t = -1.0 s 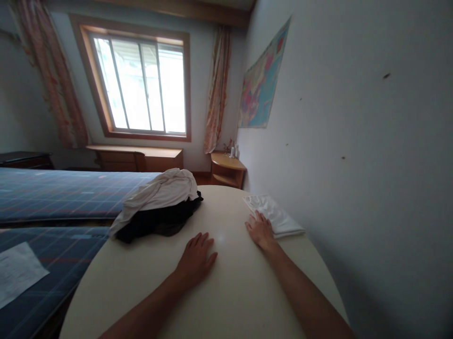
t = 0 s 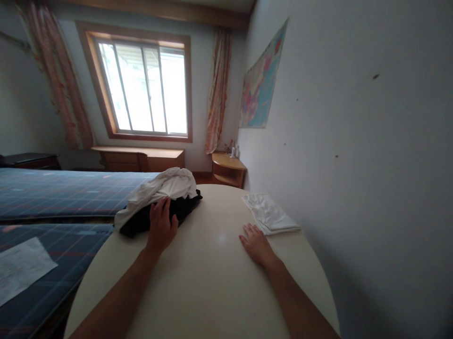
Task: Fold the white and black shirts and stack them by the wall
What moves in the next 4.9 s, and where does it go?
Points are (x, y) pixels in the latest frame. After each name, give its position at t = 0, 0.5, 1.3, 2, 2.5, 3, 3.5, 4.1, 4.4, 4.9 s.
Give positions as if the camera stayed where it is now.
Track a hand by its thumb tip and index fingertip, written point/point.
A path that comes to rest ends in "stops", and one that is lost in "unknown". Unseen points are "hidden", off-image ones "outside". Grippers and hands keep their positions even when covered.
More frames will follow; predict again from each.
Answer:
white T-shirt: (159, 190) (198, 223) (216, 251) (219, 257) (224, 278) (219, 255) (223, 259) (224, 297) (222, 269) (222, 266)
left hand: (174, 215)/(170, 198) (193, 234)/(195, 217) (199, 233)/(200, 224) (192, 223)/(197, 227) (209, 248)/(213, 248) (182, 217)/(184, 219) (181, 218)/(182, 219) (199, 240)/(200, 242) (185, 218)/(182, 209) (182, 245)/(182, 244)
right hand: (241, 236)/(243, 227) (241, 237)/(242, 228) (245, 225)/(242, 217) (242, 229)/(238, 224) (239, 237)/(236, 235) (257, 219)/(254, 215) (266, 215)/(264, 216) (241, 257)/(239, 258) (262, 216)/(261, 209) (255, 242)/(253, 238)

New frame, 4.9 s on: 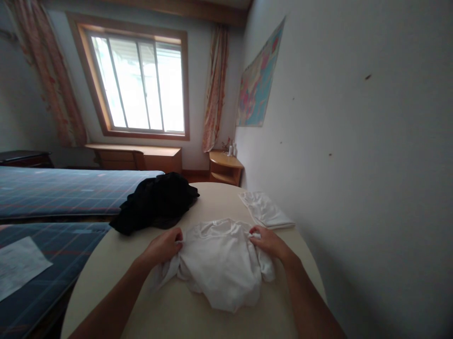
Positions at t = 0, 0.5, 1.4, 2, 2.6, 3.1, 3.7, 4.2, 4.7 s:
white T-shirt: (219, 262) (220, 239) (216, 231) (215, 229) (214, 231) (217, 238) (212, 236) (213, 232) (216, 229)
left hand: (180, 242)/(180, 241) (195, 239)/(198, 230) (198, 246)/(201, 235) (189, 223)/(189, 225) (188, 221)/(189, 219) (198, 236)/(200, 220) (181, 221)/(182, 222) (207, 254)/(213, 245) (182, 216)/(182, 219)
right hand: (251, 238)/(250, 234) (252, 228)/(250, 215) (233, 254)/(235, 230) (248, 217)/(252, 209) (241, 221)/(238, 220) (234, 255)/(230, 236) (248, 224)/(248, 221) (242, 240)/(240, 231) (265, 212)/(264, 211)

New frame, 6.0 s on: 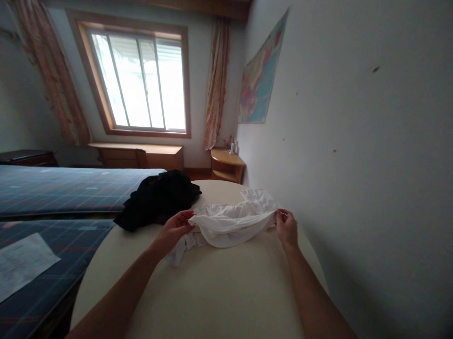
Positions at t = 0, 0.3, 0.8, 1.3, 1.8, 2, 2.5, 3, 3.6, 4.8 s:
white T-shirt: (224, 227) (225, 226) (222, 223) (217, 219) (221, 222) (222, 223) (224, 226) (227, 231) (217, 232) (219, 235)
left hand: (194, 226)/(193, 214) (196, 220)/(193, 217) (181, 212)/(177, 211) (159, 206)/(153, 205) (165, 207)/(163, 204) (168, 209)/(169, 203) (182, 212)/(181, 208) (191, 225)/(192, 223) (187, 230)/(190, 231) (187, 235)/(190, 237)
right hand: (277, 211)/(278, 211) (270, 211)/(276, 210) (276, 209)/(277, 208) (283, 207)/(281, 203) (290, 207)/(288, 204) (289, 207)/(287, 205) unknown

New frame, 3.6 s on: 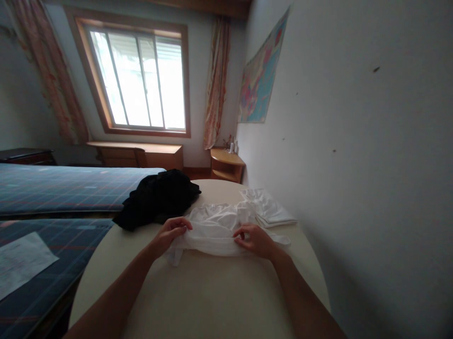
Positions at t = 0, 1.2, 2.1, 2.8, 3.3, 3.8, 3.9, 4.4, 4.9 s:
white T-shirt: (217, 232) (218, 234) (220, 274) (219, 279) (219, 276) (218, 267) (220, 259) (227, 259) (226, 262)
left hand: (187, 230)/(189, 230) (187, 234)/(189, 236) (190, 287)/(192, 282) (191, 234)/(194, 225) (176, 227)/(176, 221) (181, 205)/(181, 206) (183, 194)/(184, 194) (195, 215)/(200, 208) (179, 195)/(180, 196)
right hand: (237, 240)/(234, 238) (239, 259)/(239, 255) (263, 287)/(260, 285) (255, 278)/(246, 260) (263, 244)/(264, 246) (262, 214)/(264, 216) (269, 200)/(273, 202) (260, 206)/(260, 200) (241, 240)/(240, 226)

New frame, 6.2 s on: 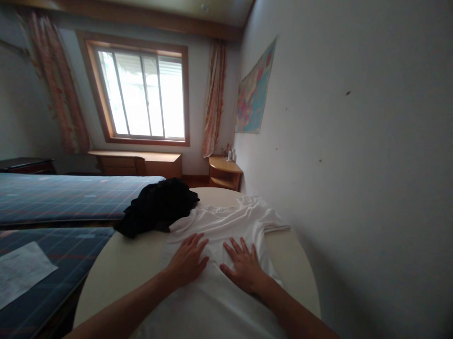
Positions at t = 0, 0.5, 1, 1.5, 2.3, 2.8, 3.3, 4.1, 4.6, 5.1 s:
white T-shirt: (217, 267) (217, 272) (220, 275) (218, 283) (209, 267) (207, 268) (207, 265) (217, 271) (220, 275) (220, 276)
left hand: (204, 258)/(208, 242) (204, 290)/(209, 263) (214, 241)/(214, 229) (207, 250)/(206, 236) (178, 208)/(180, 211) (184, 209)/(188, 209) (182, 214)/(187, 211) (205, 237)/(205, 225) (220, 239)/(217, 225) (211, 238)/(211, 224)
right hand: (220, 267)/(224, 245) (225, 287)/(229, 259) (229, 244)/(235, 231) (228, 256)/(234, 244) (243, 215)/(243, 217) (217, 220)/(216, 220) (204, 219)/(201, 213) (231, 231)/(231, 222) (270, 232)/(274, 235) (263, 232)/(268, 231)

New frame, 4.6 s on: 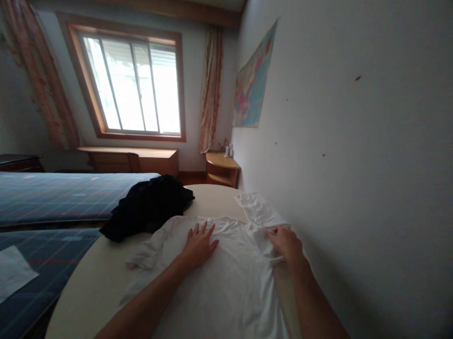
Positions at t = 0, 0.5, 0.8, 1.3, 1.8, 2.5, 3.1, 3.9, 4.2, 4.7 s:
white T-shirt: (216, 279) (217, 279) (215, 280) (215, 279) (211, 280) stops
left hand: (215, 241)/(213, 225) (206, 239)/(207, 224) (217, 250)/(218, 233) (217, 250)/(223, 236) (216, 250)/(225, 237) (216, 248)/(224, 243) (218, 253)/(221, 254) (220, 250)/(228, 241) stops
right hand: (270, 232)/(274, 234) (261, 232)/(267, 230) (265, 223)/(272, 221) (267, 216)/(272, 214) (248, 233)/(248, 234) (255, 265)/(253, 263) (242, 263)/(247, 265) (237, 223)/(236, 222) (244, 215)/(243, 214) (243, 214)/(242, 215)

